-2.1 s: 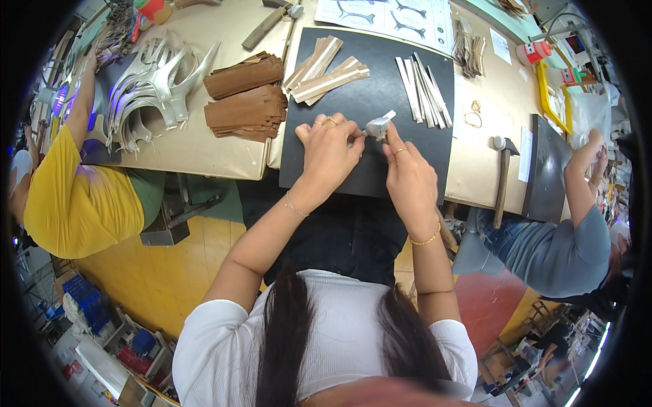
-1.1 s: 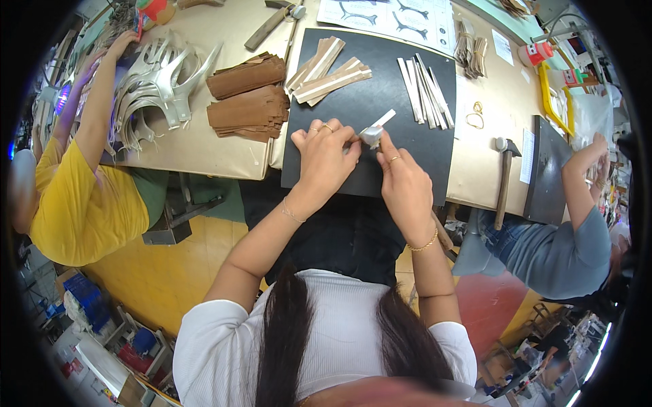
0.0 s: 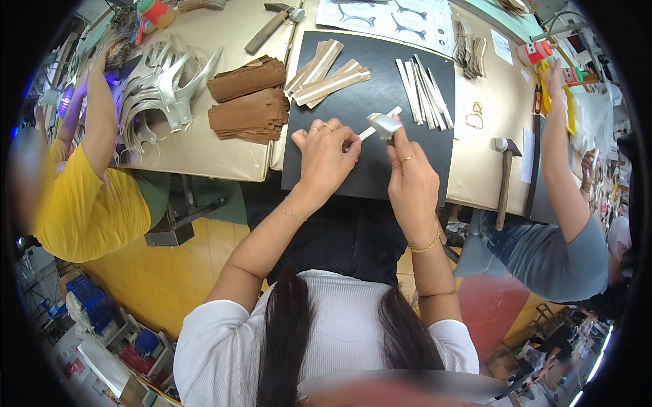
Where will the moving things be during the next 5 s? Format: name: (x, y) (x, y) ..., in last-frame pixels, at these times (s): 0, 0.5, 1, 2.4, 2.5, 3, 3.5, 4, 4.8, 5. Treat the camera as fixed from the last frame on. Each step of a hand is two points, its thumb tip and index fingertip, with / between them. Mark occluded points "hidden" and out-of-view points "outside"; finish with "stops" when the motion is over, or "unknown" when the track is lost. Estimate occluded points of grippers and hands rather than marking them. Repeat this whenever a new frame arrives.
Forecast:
metal hammer with wooden handle: (385, 127) (380, 130) (368, 141) (346, 156) (355, 150) (443, 155) (444, 160) (428, 155) (389, 117) (387, 115)
narrow folded silver strip: (367, 133) (365, 135) (371, 130) (366, 135) (370, 133) (384, 125) (409, 94) stops
tan and silver leather strip: (332, 86) (332, 86) (332, 86) (332, 86) (332, 86) (332, 86) (332, 86) (343, 91) (326, 132) (285, 147)
left hand: (357, 144)/(351, 145) (352, 148)/(345, 149) (349, 151)/(345, 151) (336, 163)/(333, 158) (341, 161)/(337, 151) (377, 166)/(383, 150) (396, 117)/(403, 106) (344, 99)/(341, 87) (340, 138)/(339, 132) (296, 130)/(296, 121)
right hand: (386, 148)/(387, 118) (381, 152)/(382, 120) (377, 159)/(374, 129) (363, 174)/(356, 141) (370, 169)/(365, 135) (442, 170)/(450, 149) (444, 177)/(451, 154) (430, 173)/(434, 151) (393, 136)/(398, 111) (390, 134)/(395, 110)

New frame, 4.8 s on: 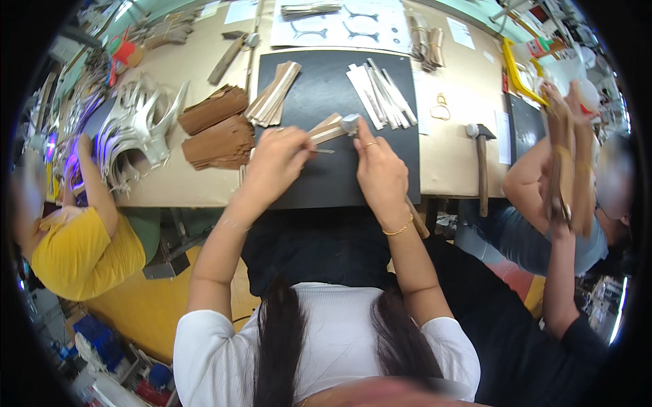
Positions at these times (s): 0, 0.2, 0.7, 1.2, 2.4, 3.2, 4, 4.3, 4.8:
metal hammer with wooden handle: (351, 125) (348, 124) (372, 132) (386, 140) (373, 143) (377, 142) (371, 143) (371, 142) (380, 139)
tan and silver leather strip: (288, 151) (249, 171) (320, 154) (310, 141) (330, 163) stops
left hand: (306, 153)/(303, 148) (260, 153)/(260, 144) (335, 155)/(335, 151) (327, 141)/(326, 136) (346, 158)/(354, 150) (356, 157)/(353, 152) (353, 152)/(350, 150) stops
right hand: (358, 143)/(359, 117) (354, 141)/(356, 117) (375, 150)/(380, 126) (389, 158)/(394, 138) (381, 161)/(382, 134) (382, 162)/(384, 134) (376, 162)/(379, 134) (376, 161)/(378, 133) (381, 160)/(387, 130)

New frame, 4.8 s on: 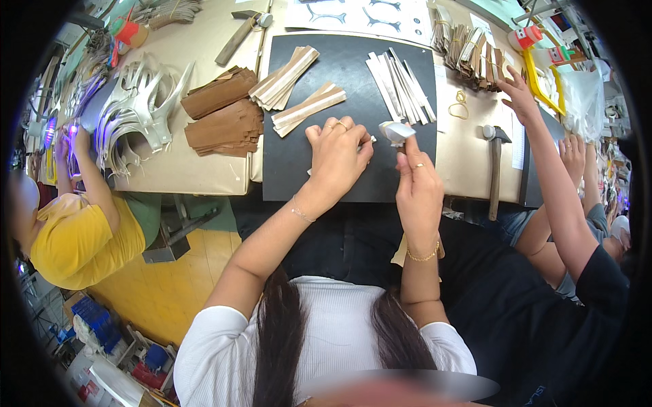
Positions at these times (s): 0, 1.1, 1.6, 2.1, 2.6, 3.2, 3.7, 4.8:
metal hammer with wooden handle: (397, 133) (395, 133) (382, 136) (387, 132) (376, 140) (370, 143) (378, 137) (374, 139)
left hand: (366, 145)/(363, 144) (360, 148)/(357, 149) (367, 142)/(362, 141) (359, 148)/(355, 148) (360, 149)/(355, 148) (355, 151)/(350, 151) (354, 150)/(352, 147) (349, 156)/(345, 156)
right hand: (397, 155)/(405, 125) (396, 156)/(401, 127) (389, 157)/(392, 127) (390, 155)/(392, 124) (386, 162)/(386, 135) (383, 161)/(384, 127) stops

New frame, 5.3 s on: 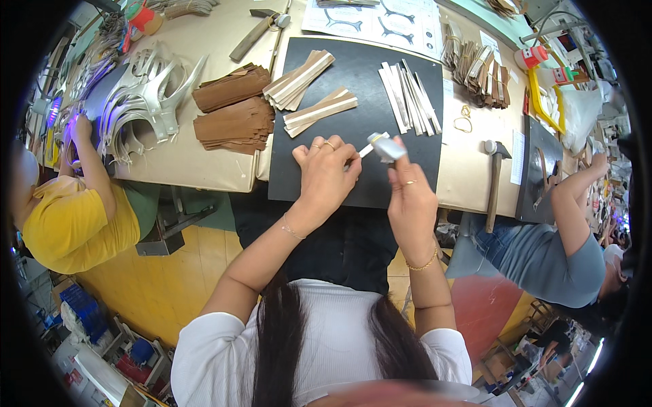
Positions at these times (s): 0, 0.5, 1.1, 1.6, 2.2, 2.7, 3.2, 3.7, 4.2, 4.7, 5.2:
metal hammer with wooden handle: (388, 150) (388, 151) (376, 145) (380, 140) (379, 142) (361, 153) (364, 155) (367, 155) (352, 160) (333, 169) (386, 154)
tan and silver leather strip: (357, 157) (356, 158) (361, 148) (359, 147) (358, 148) (360, 146) (359, 146) (359, 148) (360, 146) (364, 141) (387, 115)
left hand: (357, 162)/(352, 161) (351, 167)/(347, 166) (354, 157)/(350, 154) (352, 158)/(349, 157) (346, 162)/(342, 161) (347, 163)/(341, 163) (341, 167)/(336, 165) (341, 169)/(336, 167) (338, 172)/(334, 169) (324, 119)/(319, 105) (327, 115)/(320, 108)
right hand: (387, 169)/(390, 139) (388, 172)/(394, 139) (384, 164)/(385, 136) (385, 164)/(387, 131) (383, 165)/(384, 134) (371, 173)/(368, 140) (373, 175)/(371, 145) (370, 177)/(368, 144) (363, 180)/(358, 147) (350, 188)/(339, 157) (396, 173)/(394, 144)

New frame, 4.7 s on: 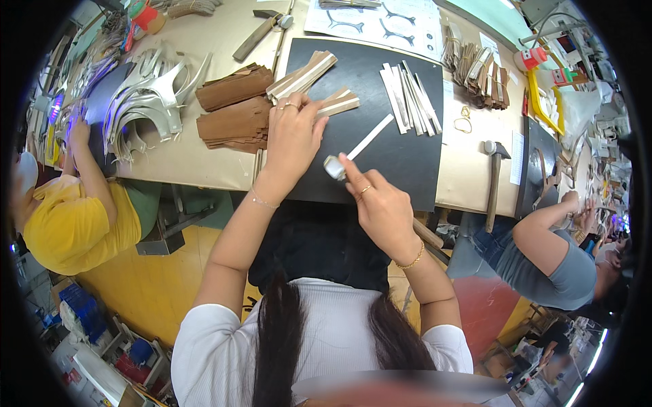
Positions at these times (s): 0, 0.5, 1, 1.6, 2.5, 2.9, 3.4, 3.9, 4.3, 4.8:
metal hammer with wooden handle: (335, 168) (387, 154) (393, 117) (402, 159) (394, 150) (392, 149) (397, 155) (393, 152) (393, 149) (411, 145)
tan and silver leather strip: (366, 140) (389, 115) (390, 104) (392, 110) stops
tan and silver leather strip: (328, 109) (324, 111) (336, 147) (353, 164) stops
tan leather strip with pale stripe: (328, 100) (327, 105) (325, 111) (319, 113) stops
left hand: (326, 119)/(321, 105) (329, 115)/(322, 108) (342, 150)/(329, 143) (362, 162)/(366, 149) (365, 165)/(376, 152) (370, 167)/(376, 153) (373, 156)/(370, 154) stops
right hand: (352, 187)/(341, 156) (397, 172)/(395, 144) (399, 133)/(400, 108) (408, 177)/(413, 150) (401, 168)/(405, 139) (398, 168)/(401, 139) (402, 176)/(406, 147) (400, 171)/(403, 142) (399, 169)/(403, 140) (407, 167)/(415, 137)

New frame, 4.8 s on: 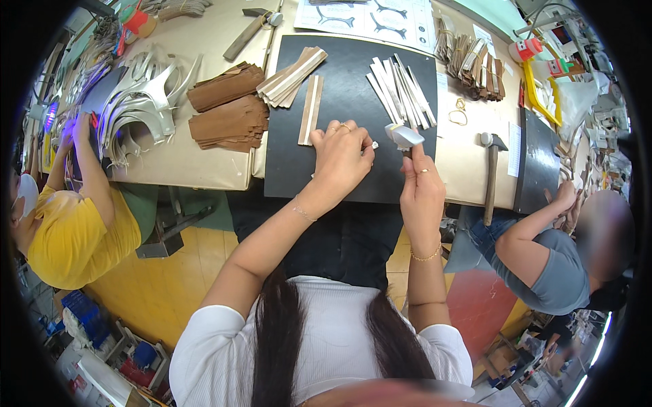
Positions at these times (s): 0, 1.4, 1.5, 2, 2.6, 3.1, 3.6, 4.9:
metal hammer with wooden handle: (404, 138) (389, 136) (400, 132) (388, 137) (382, 138) (376, 141) (373, 144) (375, 139)
tan and silver leather strip: (345, 160) (355, 150) stops
left hand: (367, 150)/(363, 150) (365, 146)/(362, 145) (364, 146)/(361, 147) (359, 150)/(356, 149) (358, 148)/(354, 148) (357, 152)/(354, 152) (352, 157)/(347, 156) (348, 156)/(344, 158)
right hand: (401, 161)/(408, 130) (397, 157)/(400, 127) (400, 154)/(409, 123) (391, 158)/(396, 127) (387, 159)/(390, 131) (386, 161)/(387, 130) (381, 164)/(381, 135) (383, 165)/(381, 132)

